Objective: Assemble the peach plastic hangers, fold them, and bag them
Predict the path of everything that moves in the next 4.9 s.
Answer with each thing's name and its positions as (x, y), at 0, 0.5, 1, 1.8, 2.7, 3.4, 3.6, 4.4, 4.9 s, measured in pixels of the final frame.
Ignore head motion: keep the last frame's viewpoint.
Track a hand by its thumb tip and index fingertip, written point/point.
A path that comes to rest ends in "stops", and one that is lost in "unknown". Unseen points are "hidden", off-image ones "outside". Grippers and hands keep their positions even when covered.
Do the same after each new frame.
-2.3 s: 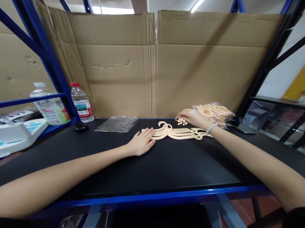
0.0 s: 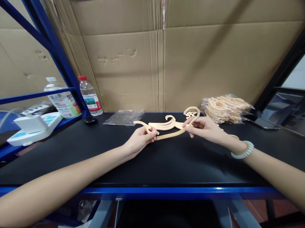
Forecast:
peach plastic hanger: (189, 125) (195, 123) (195, 126) (195, 127) (196, 125) (196, 128) (195, 126) (186, 128) (184, 131)
peach hanger end piece: (145, 127) (147, 125) (149, 127) (146, 126) (149, 125) (145, 124) (140, 123) (138, 144) (138, 138)
left hand: (160, 133)/(155, 135) (161, 131)/(156, 133) (161, 135)/(155, 135) (158, 136)/(152, 133) (160, 131)/(156, 133) (157, 134)/(151, 131) (156, 132)/(150, 130) (168, 159)/(178, 156) (167, 158)/(172, 146)
right hand: (185, 128)/(185, 131) (190, 125)/(190, 125) (190, 129)/(190, 129) (190, 131)/(189, 131) (189, 128)/(189, 127) (190, 132)/(189, 132) (189, 130)/(189, 127) (183, 129)/(185, 112) (182, 135)/(176, 126)

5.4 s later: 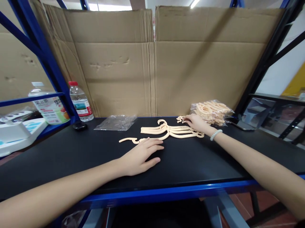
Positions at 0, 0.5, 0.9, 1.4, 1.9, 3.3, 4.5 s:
peach plastic hanger: (167, 129) (167, 129) (167, 129) (167, 129) (167, 129) (182, 111) (182, 125)
peach hanger end piece: (183, 120) (184, 120) (186, 116) (166, 121) (149, 131) (142, 132) (135, 128)
left hand: (159, 159)/(165, 150) (159, 160)/(166, 152) (159, 161)/(167, 153) (159, 146)/(162, 139) (158, 140)/(156, 144) (156, 140)/(153, 142) (145, 135)/(142, 137)
right hand: (185, 120)/(182, 120) (185, 123)/(181, 125) (186, 115)/(183, 116) (177, 122)/(178, 120) (168, 134)/(167, 133) (184, 120)/(182, 116) (181, 130)/(173, 130)

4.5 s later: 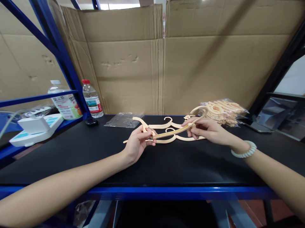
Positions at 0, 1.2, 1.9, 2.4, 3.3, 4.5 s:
peach plastic hanger: (192, 124) (194, 123) (195, 123) (192, 127) (190, 123) (176, 136)
peach hanger end piece: (144, 125) (148, 122) (150, 121) (149, 125) (141, 140) (135, 138)
left hand: (154, 133)/(151, 134) (159, 131)/(159, 132) (160, 132)/(155, 135) (160, 137)/(153, 138) (174, 171)/(174, 170) (169, 167)/(171, 146)
right hand: (191, 129)/(183, 129) (192, 127)/(184, 127) (193, 127)/(186, 129) (190, 130)/(186, 136) (187, 124)/(189, 116) (184, 141)/(181, 138)

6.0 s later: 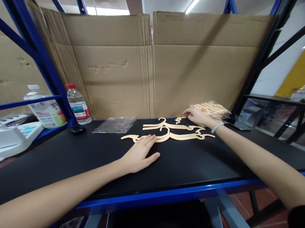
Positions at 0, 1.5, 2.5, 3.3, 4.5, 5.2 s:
peach plastic hanger: (164, 125) (164, 125) (170, 117) (179, 122) (178, 124) (175, 124)
peach hanger end piece: (182, 118) (144, 140) (131, 131) (136, 131) (136, 132) (132, 132)
left hand: (159, 154)/(159, 139) (159, 143)/(159, 144) (149, 135)/(146, 135) (147, 137)/(143, 137) (148, 140)/(141, 139) (146, 142)/(138, 138)
right hand: (190, 116)/(183, 116) (157, 146)/(159, 146) (183, 125)/(182, 122) (193, 131)/(191, 131) (191, 132)/(190, 131) (190, 133)/(187, 132)

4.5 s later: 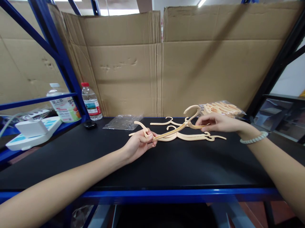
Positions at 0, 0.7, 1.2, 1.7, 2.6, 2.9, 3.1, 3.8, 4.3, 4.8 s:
peach plastic hanger: (187, 122) (184, 122) (178, 118) (178, 115) (178, 132) (177, 132) stops
peach hanger end piece: (144, 129) (140, 128) (134, 130) (138, 130) (140, 134) (141, 133) stops
left hand: (155, 137)/(149, 136) (153, 139)/(146, 135) (150, 134)/(144, 133) (163, 151)/(163, 153) (164, 158)/(169, 154) (163, 156)/(167, 152) (161, 154)/(165, 150) (162, 157)/(167, 153) stops
right hand: (200, 132)/(199, 131) (199, 133)/(196, 132) (195, 131)/(193, 130) (194, 129)/(194, 130) (197, 142)/(197, 141) (197, 141)/(198, 140) (196, 139)/(197, 139) (205, 116)/(201, 114) (206, 115)/(201, 111) (191, 119)/(186, 121)

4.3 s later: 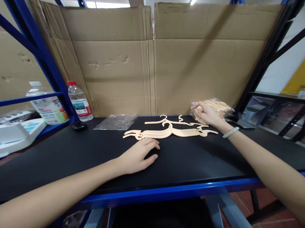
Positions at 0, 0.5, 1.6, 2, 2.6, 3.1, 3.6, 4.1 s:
peach plastic hanger: (165, 120) (165, 120) (165, 120) (165, 120) (165, 110) (174, 121) stops
peach hanger end piece: (181, 118) (180, 118) (149, 136) (142, 131) (125, 127) (124, 127) (125, 128) (127, 129)
left hand: (156, 156)/(161, 151) (155, 156)/(161, 152) (157, 137)/(155, 139) (155, 136)/(152, 139) (146, 130)/(144, 131) (139, 133)/(135, 134) (138, 134)/(134, 135) (138, 135)/(133, 135)
right hand: (198, 113)/(193, 110) (184, 117)/(179, 120) (158, 140)/(159, 139) (180, 123)/(179, 122) (183, 117)/(180, 115) (189, 128)/(187, 129) stops

